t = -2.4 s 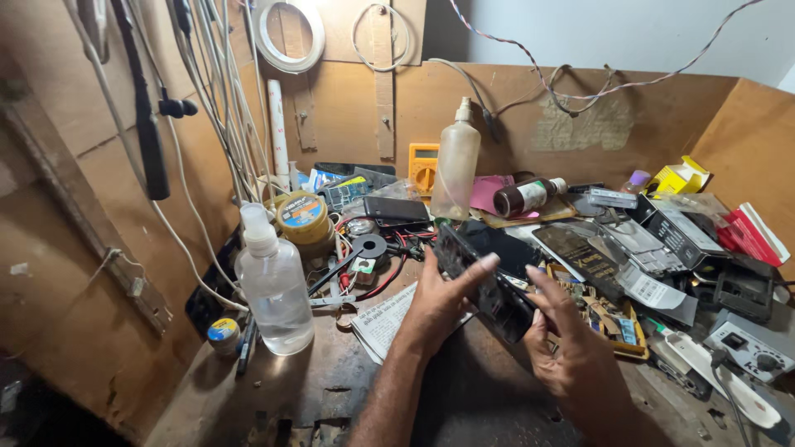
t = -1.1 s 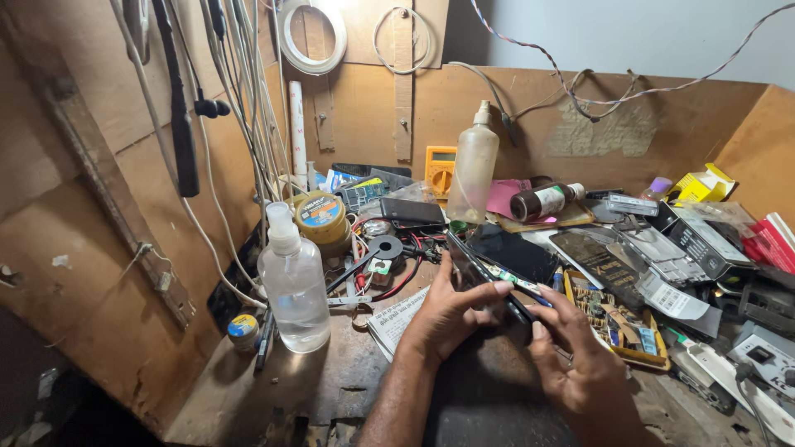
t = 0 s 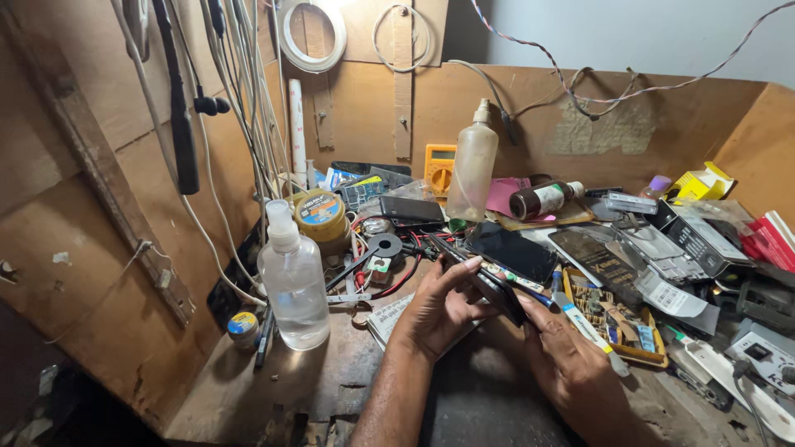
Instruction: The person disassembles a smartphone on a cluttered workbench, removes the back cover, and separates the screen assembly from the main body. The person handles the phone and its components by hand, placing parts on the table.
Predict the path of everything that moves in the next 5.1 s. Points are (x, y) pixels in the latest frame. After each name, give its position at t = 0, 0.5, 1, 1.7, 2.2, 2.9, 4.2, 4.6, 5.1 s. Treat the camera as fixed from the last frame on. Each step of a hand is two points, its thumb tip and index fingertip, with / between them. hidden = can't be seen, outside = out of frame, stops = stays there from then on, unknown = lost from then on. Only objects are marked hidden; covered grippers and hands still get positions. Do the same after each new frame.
smartphone body with white battery: (476, 281) (478, 279) (494, 291) (499, 292) (500, 294) (499, 299) (478, 273) stops
black phone back cover: (482, 277) (483, 275) (502, 290) (505, 291) (506, 293) (505, 298) (482, 271) stops
left hand: (473, 265)/(469, 252) (478, 271)/(471, 250) (508, 297)/(485, 240) (513, 299)/(483, 241) (510, 297)/(475, 247) (510, 297)/(488, 247) (467, 268)/(457, 237) (475, 283)/(462, 232) (481, 296)/(469, 232)
right hand: (527, 338)/(527, 296) (534, 335)/(533, 297) (502, 262)/(497, 247) (481, 243)/(481, 242) (481, 244)/(476, 238) (474, 241)/(471, 230) (547, 321)/(531, 310) (505, 316)/(522, 293) (492, 326)/(495, 301)

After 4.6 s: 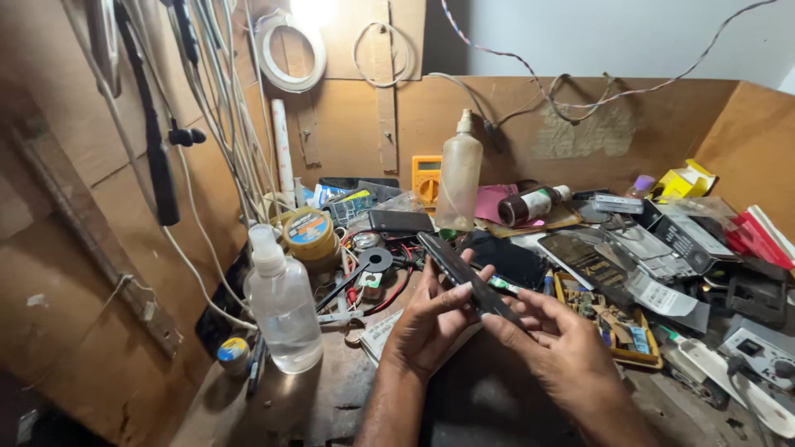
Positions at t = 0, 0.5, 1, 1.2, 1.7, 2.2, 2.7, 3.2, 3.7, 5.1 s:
smartphone body with white battery: (467, 283) (471, 286) (467, 290) (468, 289) (473, 295) (478, 299) (481, 304) (476, 298) (475, 298) (433, 318)
black phone back cover: (472, 281) (477, 284) (474, 286) (475, 285) (486, 286) (494, 288) (510, 295) (517, 293) (521, 294) (565, 300)
left hand: (466, 294)/(452, 243) (472, 308)/(458, 242) (476, 310)/(463, 242) (476, 310)/(466, 244) (482, 317)/(476, 249) (482, 319)/(472, 251) (485, 321)/(478, 255) (478, 313)/(481, 258) (476, 312)/(479, 261) (433, 310)/(433, 290)
right hand: (498, 326)/(515, 300) (485, 337)/(488, 311) (496, 338)/(497, 308) (496, 338)/(497, 308) (513, 327)/(509, 305) (525, 333)/(511, 317) (556, 328)/(530, 328) (560, 327)/(531, 333) (565, 327)/(535, 331) (623, 330)/(566, 327)

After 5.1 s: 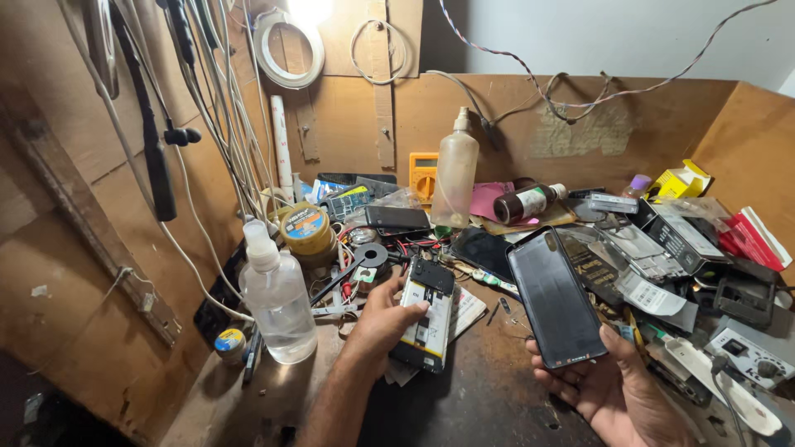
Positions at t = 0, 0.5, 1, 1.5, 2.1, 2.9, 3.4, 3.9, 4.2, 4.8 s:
smartphone body with white battery: (426, 313) (426, 316) (426, 318) (426, 316) (431, 316) (429, 322) (431, 317) (406, 330) (415, 323) (429, 320)
black phone back cover: (555, 298) (558, 299) (558, 299) (560, 298) (561, 300) (562, 300) (562, 302) (570, 305) (598, 307) (569, 322)
left hand: (427, 305)/(427, 286) (426, 308)/(422, 287) (426, 309)/(420, 286) (425, 310)/(422, 285) (429, 308)/(423, 287) (431, 319)/(411, 292) (457, 335)/(411, 298) (470, 313)/(464, 302) (476, 331)/(471, 324) (453, 343)/(414, 297)
right hand: (609, 328)/(556, 324) (612, 325)/(560, 327) (616, 325)/(557, 326) (620, 327)/(559, 326) (624, 321)/(556, 326) (626, 323)/(563, 327) (625, 323)/(559, 328) (639, 330)/(570, 331) (679, 335)/(599, 327) (639, 344)/(569, 347)

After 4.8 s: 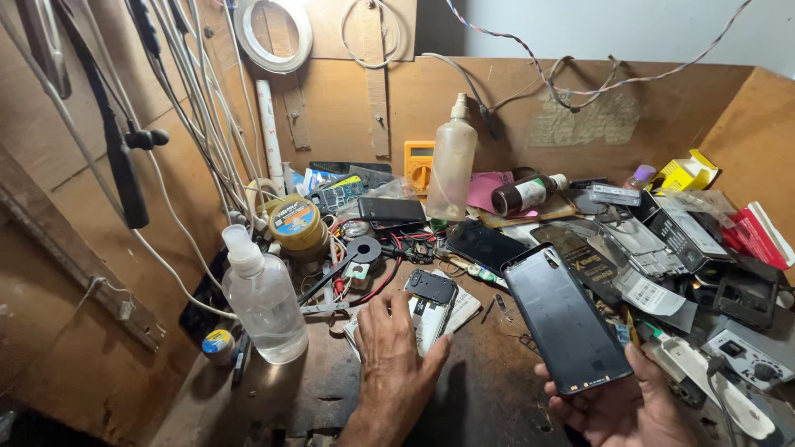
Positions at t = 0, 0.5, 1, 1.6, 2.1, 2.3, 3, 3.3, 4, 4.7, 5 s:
black phone back cover: (565, 319) (565, 321) (572, 321) (561, 313) (536, 313) (535, 314) (508, 304) (502, 306) (500, 307) (532, 300) (527, 301)
right hand: (635, 343)/(564, 343) (639, 344)/(565, 345) (646, 339)/(570, 350) (633, 330)/(565, 339) (598, 326)/(541, 334) (597, 328)/(541, 339) (550, 335)/(520, 339) (539, 338)/(519, 342) (536, 340)/(514, 348) (593, 318)/(537, 324) (588, 318)/(538, 326)

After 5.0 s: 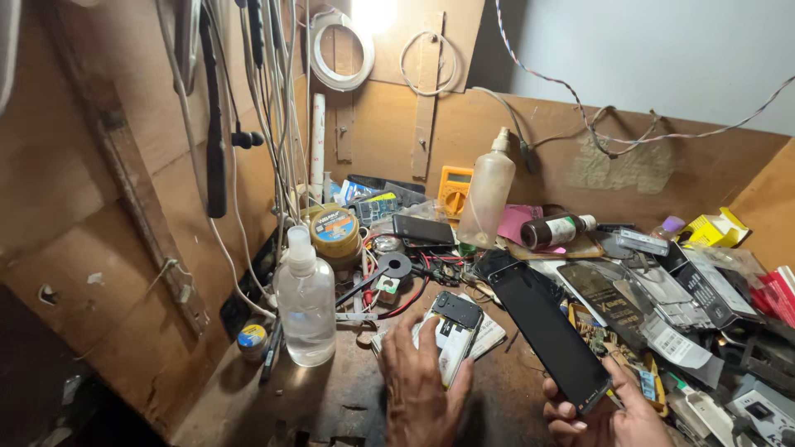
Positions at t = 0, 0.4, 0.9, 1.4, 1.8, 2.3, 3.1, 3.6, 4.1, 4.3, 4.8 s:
black phone back cover: (548, 337) (540, 335) (537, 329) (526, 328) (524, 326) (522, 327) (523, 328) (529, 327) (522, 336) (518, 338) (504, 343)
left hand: (468, 365)/(436, 317) (554, 354)/(544, 362) (548, 326)/(550, 350) (547, 316)/(534, 339) (547, 316)/(525, 335) (539, 314)/(526, 333) (499, 304)/(525, 327) (527, 313)/(534, 330) (522, 330)/(531, 332) (516, 335)/(525, 333) (498, 336)/(501, 337)
right hand: (610, 361)/(557, 363) (595, 357)/(551, 384) (590, 339)/(574, 339) (567, 332)/(562, 340) (567, 336)/(563, 350) (570, 340)/(566, 352) (575, 339)/(567, 347) (582, 341)/(572, 345) (579, 341)/(564, 345) (577, 340)/(561, 339) (578, 337)/(554, 341)

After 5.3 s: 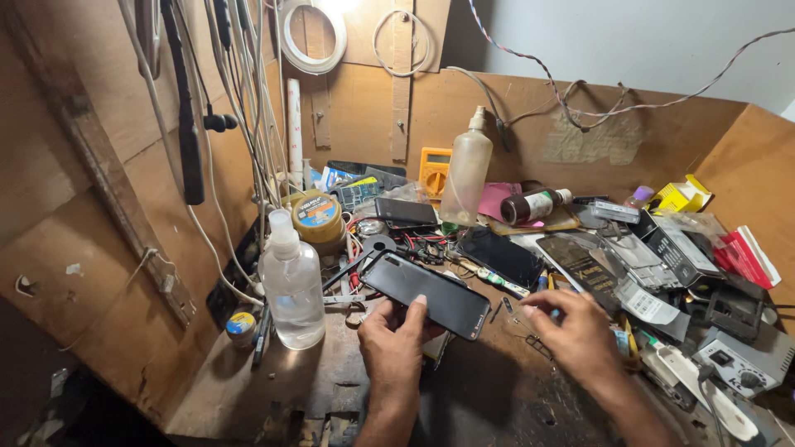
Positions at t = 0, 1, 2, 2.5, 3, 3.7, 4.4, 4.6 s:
black phone back cover: (426, 294) (478, 289) (567, 262) (556, 252) stops
small dark phone button piece: (508, 305) (508, 305) (508, 305) (508, 305) (508, 302) (523, 302) (494, 340) (495, 349)
left hand: (422, 298)/(426, 299) (477, 306)/(476, 312) (454, 339)/(407, 286) (449, 338)/(406, 285) (452, 323)/(412, 287) (460, 321)/(453, 304) (478, 322)/(486, 317) (488, 329)/(487, 323)
right hand: (527, 311)/(528, 303) (495, 350)/(516, 287) (561, 306)/(604, 261) (546, 298)/(549, 285) (510, 315)/(508, 299) (525, 310)/(532, 299) (516, 370)/(506, 351) (512, 369)/(505, 354)

